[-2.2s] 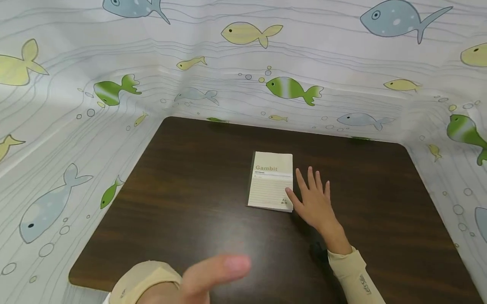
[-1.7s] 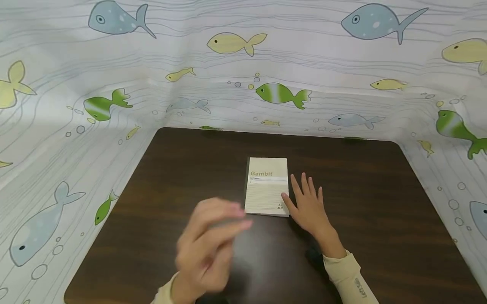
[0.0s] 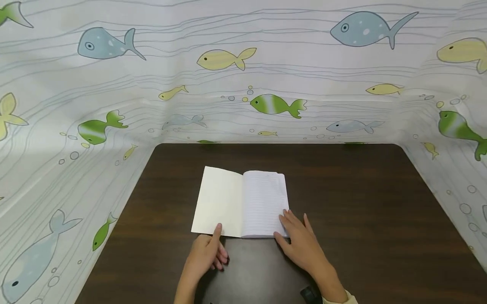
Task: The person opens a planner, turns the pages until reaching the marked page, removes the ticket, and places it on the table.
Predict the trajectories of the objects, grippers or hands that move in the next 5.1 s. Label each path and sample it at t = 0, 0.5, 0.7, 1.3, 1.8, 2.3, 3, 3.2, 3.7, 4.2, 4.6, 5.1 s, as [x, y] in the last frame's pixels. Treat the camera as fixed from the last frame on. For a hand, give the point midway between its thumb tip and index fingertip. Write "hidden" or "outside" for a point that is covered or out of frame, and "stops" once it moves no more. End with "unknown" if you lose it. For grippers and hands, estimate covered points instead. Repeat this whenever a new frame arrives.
left hand: [223, 240] [238, 223] [222, 216] [243, 224] [235, 222] [202, 210] [245, 224] [242, 222] [231, 217] [208, 208] [242, 215] [247, 224]
right hand: [275, 227] [270, 227] [270, 227] [272, 224] [267, 223] [270, 221] [268, 224] [260, 223] [253, 222] [267, 220] [270, 224] [261, 221]

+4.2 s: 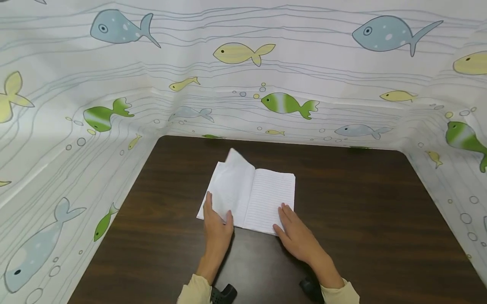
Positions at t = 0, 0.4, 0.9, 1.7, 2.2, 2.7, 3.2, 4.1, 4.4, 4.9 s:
yellow paper ticket: hidden hidden hidden [267, 202] [267, 202] [264, 200] [284, 196] [328, 200] stops
left hand: [215, 204] [248, 212] [254, 222] [229, 207] [248, 214] [256, 224] [253, 222] [251, 221] [249, 219] [205, 202]
right hand: [274, 219] [277, 223] [268, 220] [272, 212] [271, 213] [268, 209] [289, 203] [324, 205] [282, 219] [279, 224]

